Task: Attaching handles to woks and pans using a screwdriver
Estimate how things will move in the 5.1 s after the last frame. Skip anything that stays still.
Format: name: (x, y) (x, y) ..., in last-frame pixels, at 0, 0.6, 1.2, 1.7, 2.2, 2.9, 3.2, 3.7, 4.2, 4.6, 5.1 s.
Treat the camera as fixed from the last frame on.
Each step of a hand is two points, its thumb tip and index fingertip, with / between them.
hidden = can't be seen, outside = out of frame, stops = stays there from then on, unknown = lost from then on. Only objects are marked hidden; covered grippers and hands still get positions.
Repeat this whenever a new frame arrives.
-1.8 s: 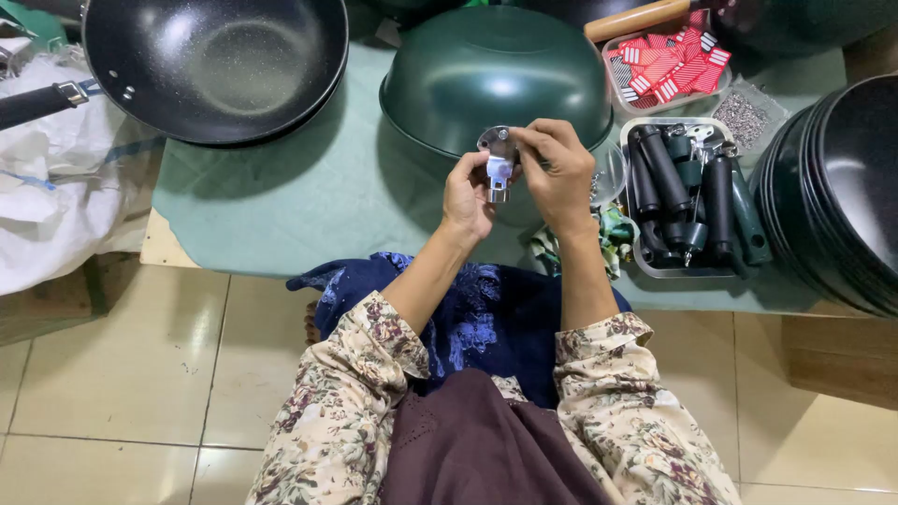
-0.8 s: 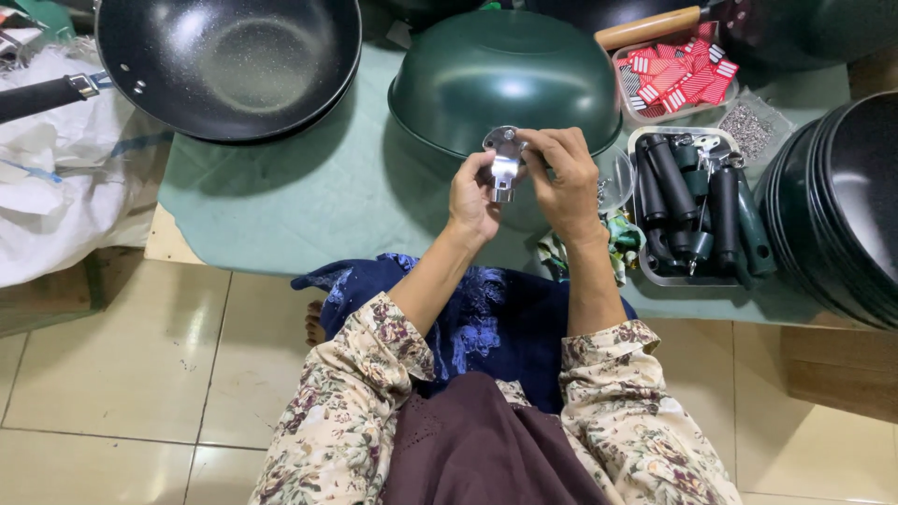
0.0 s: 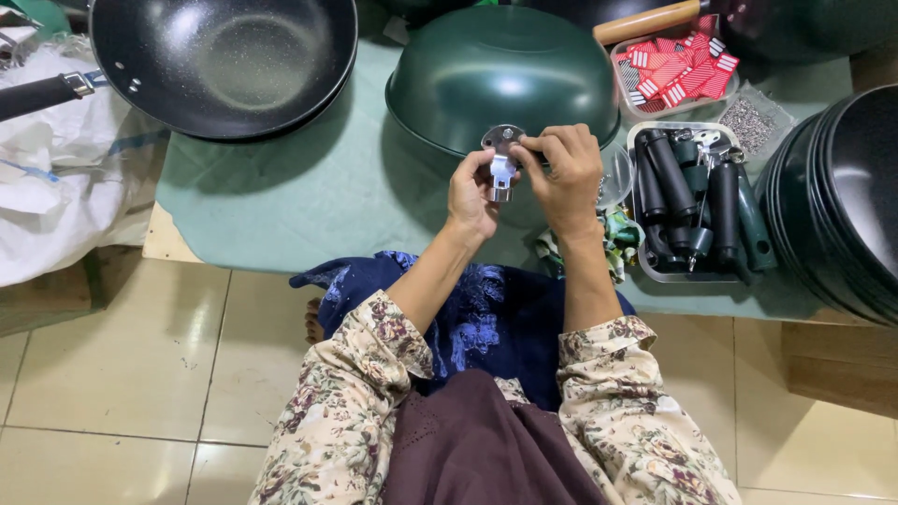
right hand: (513, 143)/(524, 140) (507, 138)/(518, 138) (513, 139)/(521, 135) (535, 142)/(514, 133) (556, 147)/(521, 142) (554, 145)/(523, 150) (555, 147)/(527, 155) (556, 145)/(520, 137) (519, 142)/(517, 136) stops

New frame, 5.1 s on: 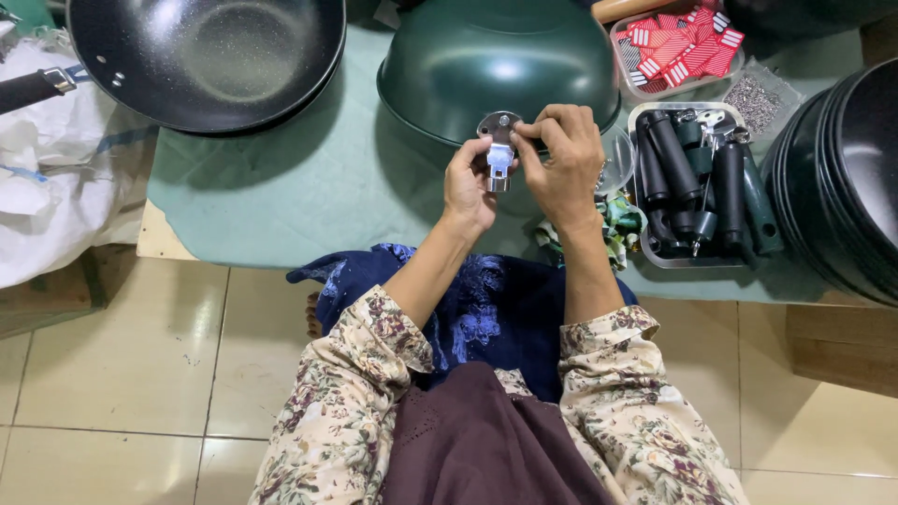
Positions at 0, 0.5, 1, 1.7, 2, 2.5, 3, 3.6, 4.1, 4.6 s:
shiny metal handle bracket: (500, 149) (505, 149) (511, 146) (518, 144) stops
left hand: (491, 137)/(489, 143) (495, 139)/(495, 140) (499, 135)/(501, 137) (498, 134)/(504, 136) (499, 133)/(499, 142) (502, 128)/(496, 145) (498, 126)/(493, 141) (501, 118)/(491, 138) stops
right hand: (515, 129)/(521, 131) (638, 113)/(639, 108) (597, 156)/(593, 145) (570, 152)/(583, 147) (571, 152)/(584, 147) (573, 143)/(584, 140) (588, 133)/(591, 135) (543, 125)/(535, 113) (513, 129)/(508, 118) (528, 127)/(525, 115)

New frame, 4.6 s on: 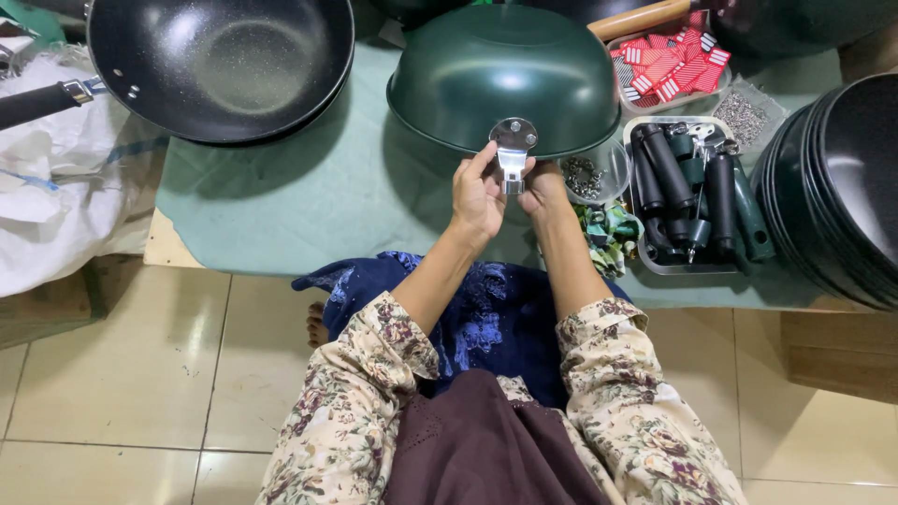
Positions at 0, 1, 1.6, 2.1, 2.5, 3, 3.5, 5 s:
left hand: (502, 134)/(493, 157) (504, 144)/(496, 145) (502, 142)/(496, 147) (505, 145)/(498, 148) (506, 144)/(498, 147) (505, 145)/(497, 150) (506, 144)/(498, 150) (505, 137)/(491, 136)
right hand: (522, 140)/(519, 129) (526, 142)/(519, 132) (529, 150)/(520, 141) (529, 148)/(519, 140) (523, 155)/(514, 148) (527, 153)/(517, 147) (534, 151)/(525, 146) (540, 154)/(534, 152)

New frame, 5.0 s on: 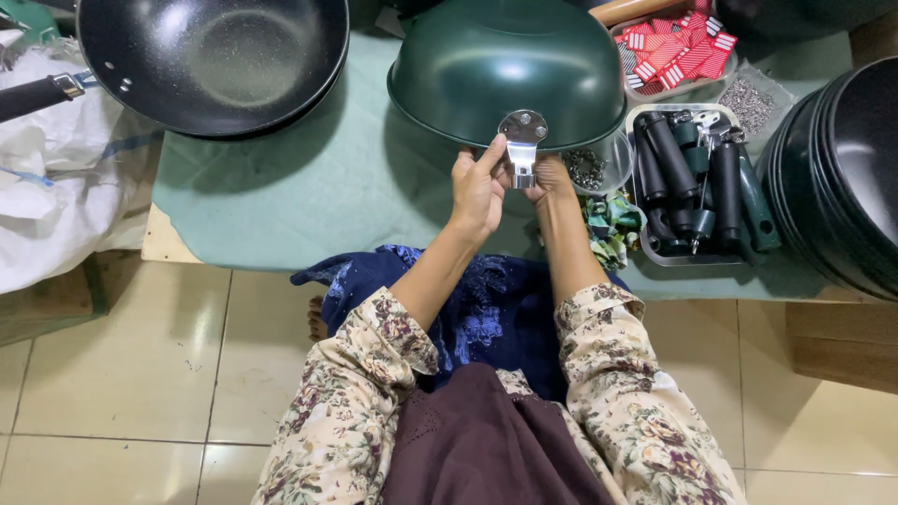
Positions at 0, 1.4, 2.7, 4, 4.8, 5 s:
shiny metal handle bracket: (522, 147) (517, 147) (523, 146) (509, 161) (517, 162) (517, 162)
left hand: (502, 131)/(488, 129) (497, 135)/(491, 147) (503, 133)/(496, 147) (492, 141)/(491, 156) stops
right hand: (539, 148)/(532, 145) (577, 151)/(576, 149) (585, 155)/(587, 155) (500, 133)/(498, 125) (493, 140)/(503, 135) (494, 141)/(505, 135)

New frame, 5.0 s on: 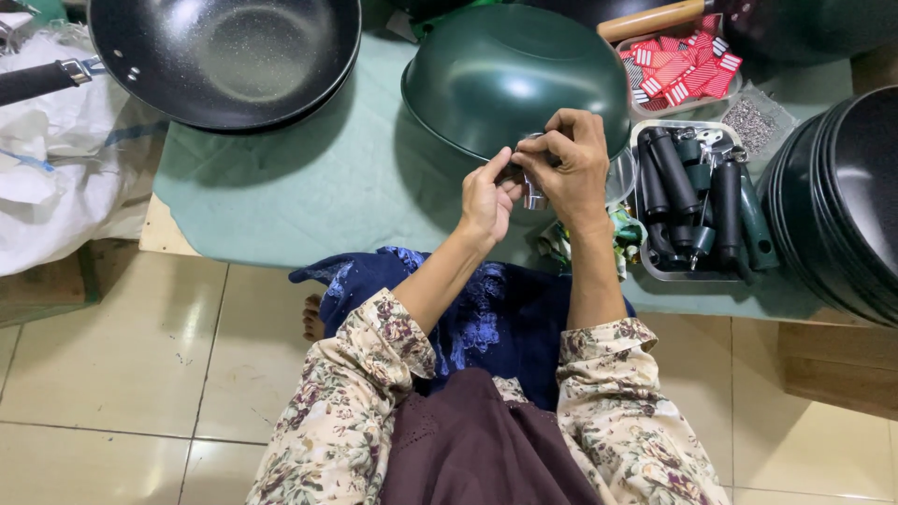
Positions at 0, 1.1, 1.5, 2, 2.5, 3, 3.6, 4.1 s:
left hand: (507, 148)/(507, 163) (507, 144)/(507, 161) (494, 137)/(514, 154) (495, 143)/(518, 154) (511, 147)/(509, 165) (512, 143)/(510, 162) (512, 145)/(509, 162) (510, 151)/(508, 168)
right hand: (512, 149)/(524, 143) (517, 141)/(520, 137) (513, 151)/(514, 147) (508, 134)/(512, 139) (538, 133)/(540, 129) (518, 145)/(520, 146) stops

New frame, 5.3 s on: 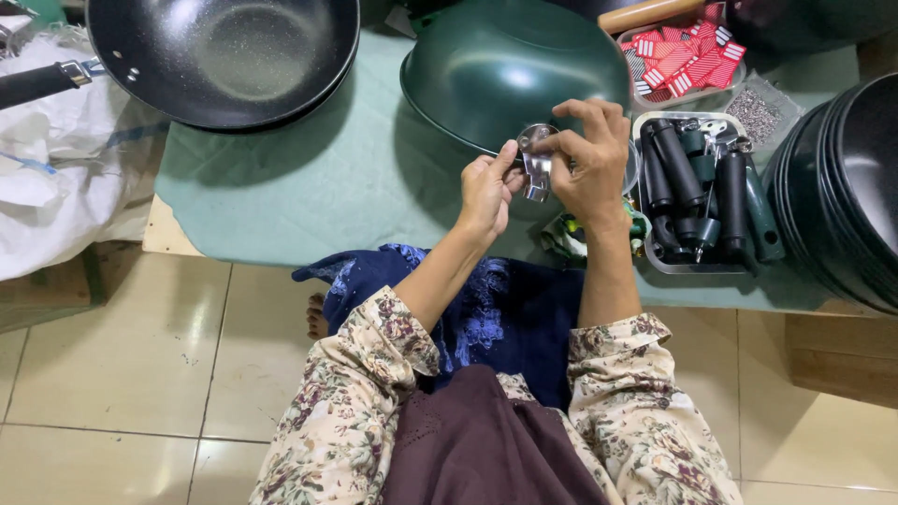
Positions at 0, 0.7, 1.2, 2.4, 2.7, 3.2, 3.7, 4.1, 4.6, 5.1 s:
dark green wok: (516, 77) (517, 77) (517, 80) (517, 79) (515, 83) (517, 77) (512, 83) (512, 80) (521, 85) (513, 44)
shiny metal handle bracket: (537, 161) (536, 163) (535, 168) (532, 167) (533, 166) (535, 158) (513, 168) (506, 164) (475, 153) (407, 108)
left hand: (511, 141)/(509, 160) (510, 143)/(509, 160) (510, 145)/(509, 161) (508, 148)/(505, 164) (511, 144)/(507, 161) (510, 138)/(505, 154) (438, 175)/(389, 137) (430, 147)/(426, 84) (403, 131)/(411, 80) (393, 141)/(383, 75)
right hand: (560, 142)/(537, 148) (555, 141)/(536, 151) (520, 143)/(531, 140) (522, 141)/(526, 144) (540, 132)/(543, 126) (626, 122)/(627, 120) (613, 113)/(617, 120) (613, 104)/(617, 116) (661, 94)/(624, 85) (548, 156)/(553, 131)

